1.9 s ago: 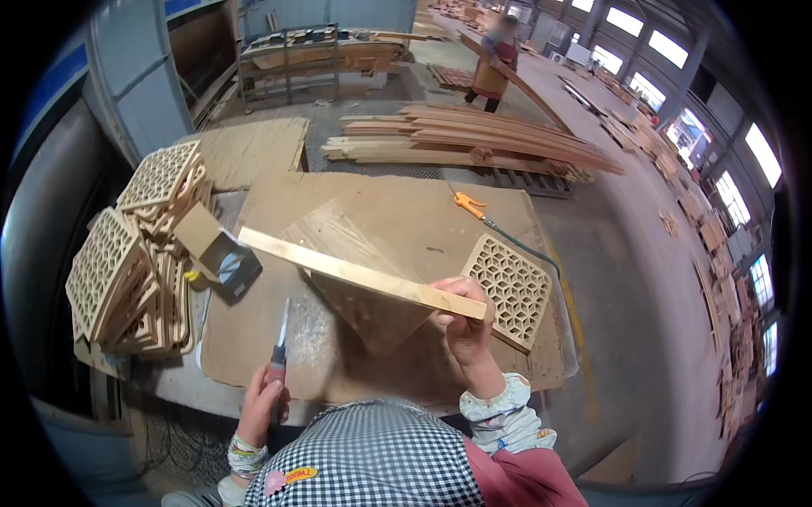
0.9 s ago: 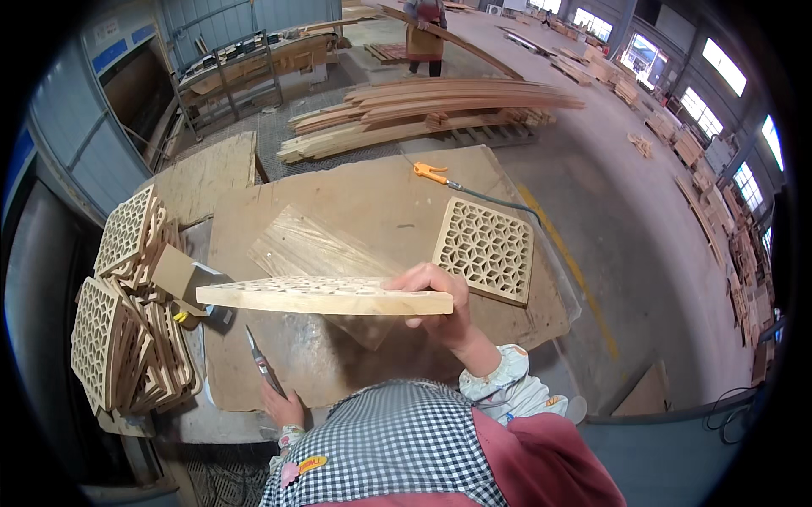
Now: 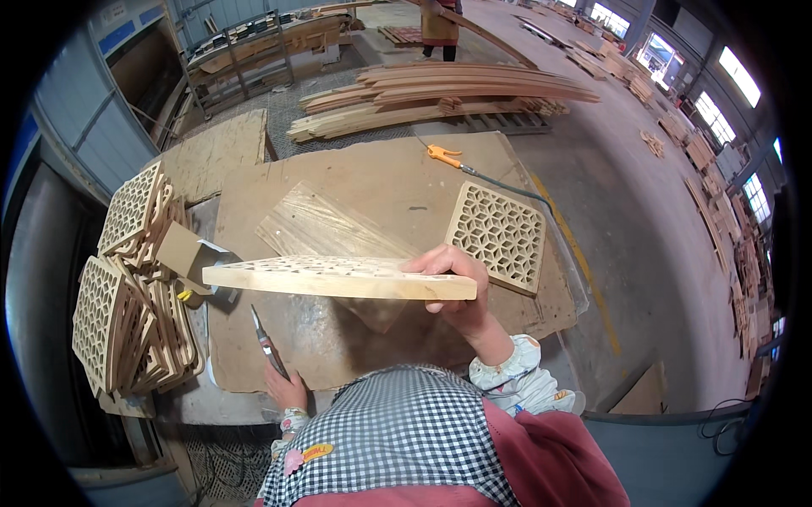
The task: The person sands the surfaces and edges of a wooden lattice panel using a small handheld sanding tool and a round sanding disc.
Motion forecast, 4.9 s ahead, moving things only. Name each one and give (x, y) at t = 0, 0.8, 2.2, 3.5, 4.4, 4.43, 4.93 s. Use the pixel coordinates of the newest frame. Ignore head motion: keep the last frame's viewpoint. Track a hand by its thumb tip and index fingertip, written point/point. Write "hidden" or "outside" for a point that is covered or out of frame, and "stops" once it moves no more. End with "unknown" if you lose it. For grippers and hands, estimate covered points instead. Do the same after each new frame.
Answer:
wooden lattice panel: (340, 276) (335, 284) (344, 286) (338, 307) (283, 269) stops
handheld sanding tool with red grip: (270, 351) (272, 358) (269, 371) stops
left hand: (294, 374)/(266, 360) (298, 378)/(272, 365) (266, 361)/(240, 356) (307, 348)/(317, 329) (229, 331)/(212, 326) (229, 331)/(212, 326) (225, 337)/(215, 328)
right hand: (422, 313)/(425, 277) (405, 314)/(425, 288) (407, 327)/(425, 293) (406, 345)/(414, 332) (651, 177)/(589, 138) (660, 171)/(594, 129) unknown

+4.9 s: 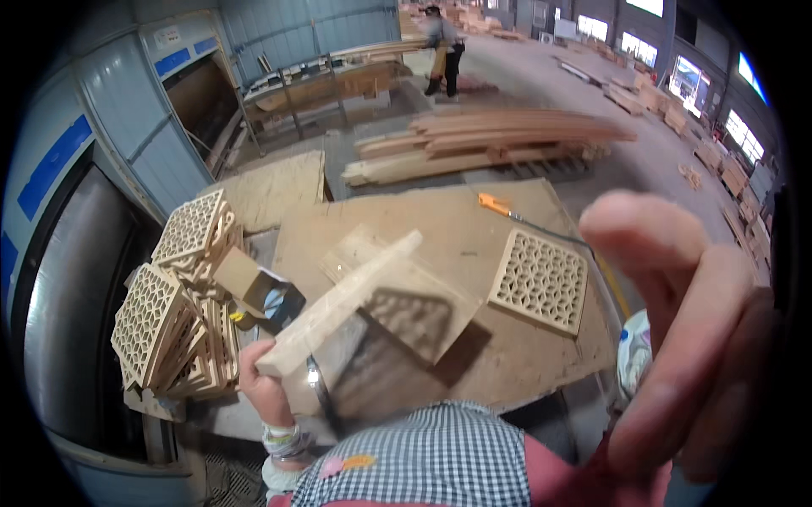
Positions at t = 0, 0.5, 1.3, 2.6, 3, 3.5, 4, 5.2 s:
wooden lattice panel: (340, 304) (341, 310) (378, 267) (341, 270) (359, 284) (391, 282) (405, 280) (395, 238)
left hand: (283, 357)/(274, 348) (268, 365)/(271, 343) (273, 363)/(274, 348) (286, 349)/(290, 325) (301, 328)/(298, 298) (286, 310)/(285, 284) (311, 310)/(298, 289) (323, 395)/(322, 387)

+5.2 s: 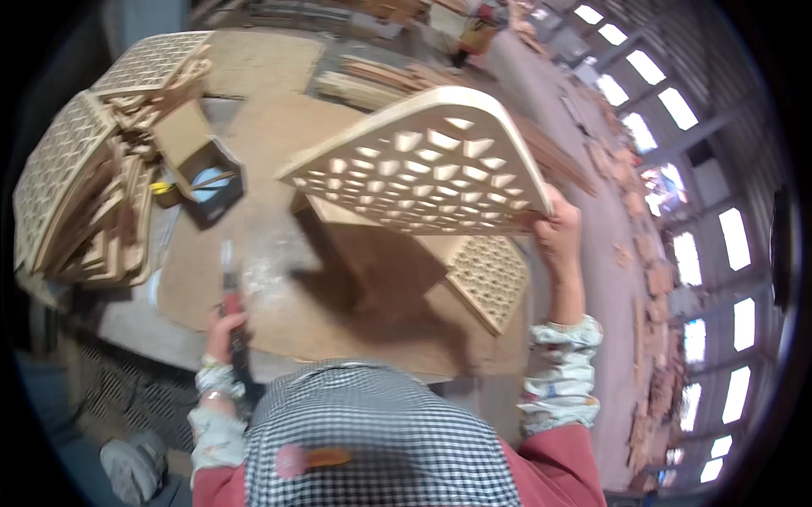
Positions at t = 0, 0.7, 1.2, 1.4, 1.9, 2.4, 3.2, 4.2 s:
wooden lattice panel: (429, 171) (407, 175) (410, 172) (408, 179) (397, 191) (410, 182) (412, 175) (414, 175)
handheld sanding tool with red grip: (232, 302) (363, 297) (381, 280) (393, 306) (367, 290) (376, 290) (376, 296) (382, 330)
left hand: (241, 316)/(240, 304) (355, 337)/(355, 285) (371, 301)/(372, 277) (378, 325)/(377, 298) (358, 318)/(351, 280) (359, 311)/(367, 291) (358, 321)/(371, 299) (364, 358)/(380, 331)
right hand: (511, 209)/(519, 192) (494, 225)/(504, 212) (492, 229)/(505, 220) (500, 234)/(504, 223) (475, 251)/(493, 240) (479, 249)/(497, 235) (477, 242)/(494, 235) (478, 241)/(495, 238)

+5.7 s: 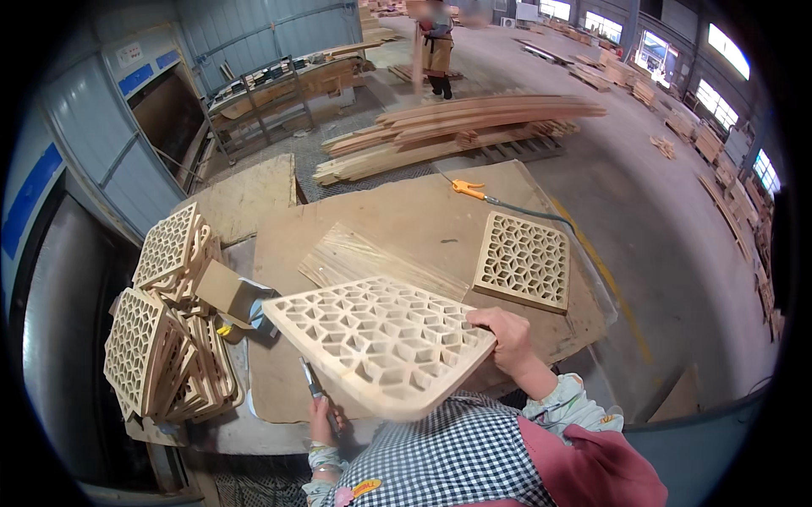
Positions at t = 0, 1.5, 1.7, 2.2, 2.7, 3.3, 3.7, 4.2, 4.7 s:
wooden lattice panel: (384, 340) (394, 291) (393, 290) (399, 280) (403, 268) (397, 269) (401, 271) (403, 272) (399, 282)
right hand: (471, 331)/(475, 319) (469, 309)/(465, 293) (468, 308)/(464, 292) (471, 304)/(469, 288) (476, 299)/(474, 282) (480, 299)/(470, 281) (480, 296)/(471, 278) (478, 295)/(471, 277) (467, 300)/(466, 285)

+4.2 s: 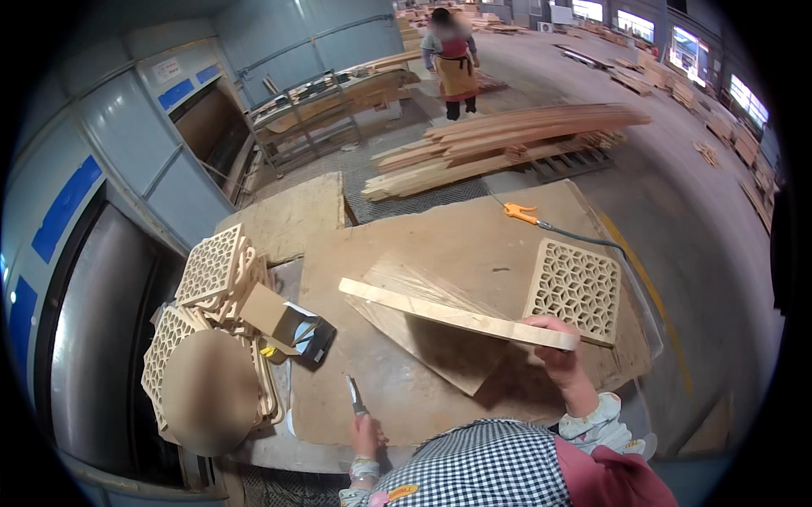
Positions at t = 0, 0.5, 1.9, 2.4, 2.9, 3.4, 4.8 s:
wooden lattice panel: (454, 317) (449, 327) (452, 334) (451, 335) (451, 335) (451, 335) (452, 325)

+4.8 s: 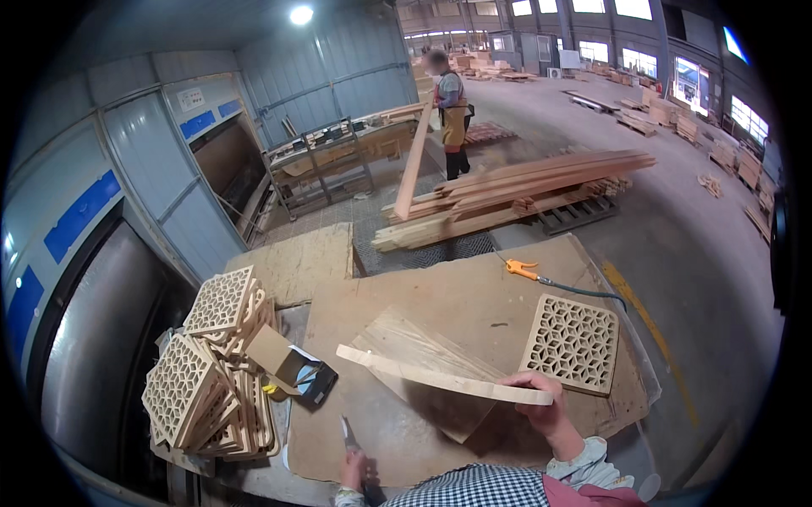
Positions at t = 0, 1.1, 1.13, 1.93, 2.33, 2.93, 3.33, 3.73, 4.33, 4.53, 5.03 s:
wooden lattice panel: (441, 379) (451, 361) (452, 364) (456, 376) (443, 381) (435, 367) (452, 348) (465, 354) (462, 363) (467, 354) (446, 371)
handheld sanding tool with red grip: (351, 447) hidden hidden hidden hidden (357, 440) (356, 439) (376, 463) (400, 429) (404, 424) (368, 459)
left hand: (362, 450)/(360, 452) (344, 455)/(343, 453) (347, 457)/(346, 456) (354, 459)/(352, 458) (345, 456)/(345, 451) (355, 443)/(366, 450) (358, 446)/(366, 452) (379, 474)/(381, 465) (399, 440)/(408, 435) (401, 431)/(409, 436) (371, 468)/(376, 466)
right hand: (508, 393)/(506, 383) (510, 378)/(504, 358) (509, 379)/(502, 361) (508, 389)/(493, 377) (498, 395)/(491, 374) (505, 387)/(500, 379) (519, 379)/(530, 353) (533, 381)/(531, 365) (529, 387)/(528, 371) (530, 385)/(530, 369) (515, 391)/(515, 383)

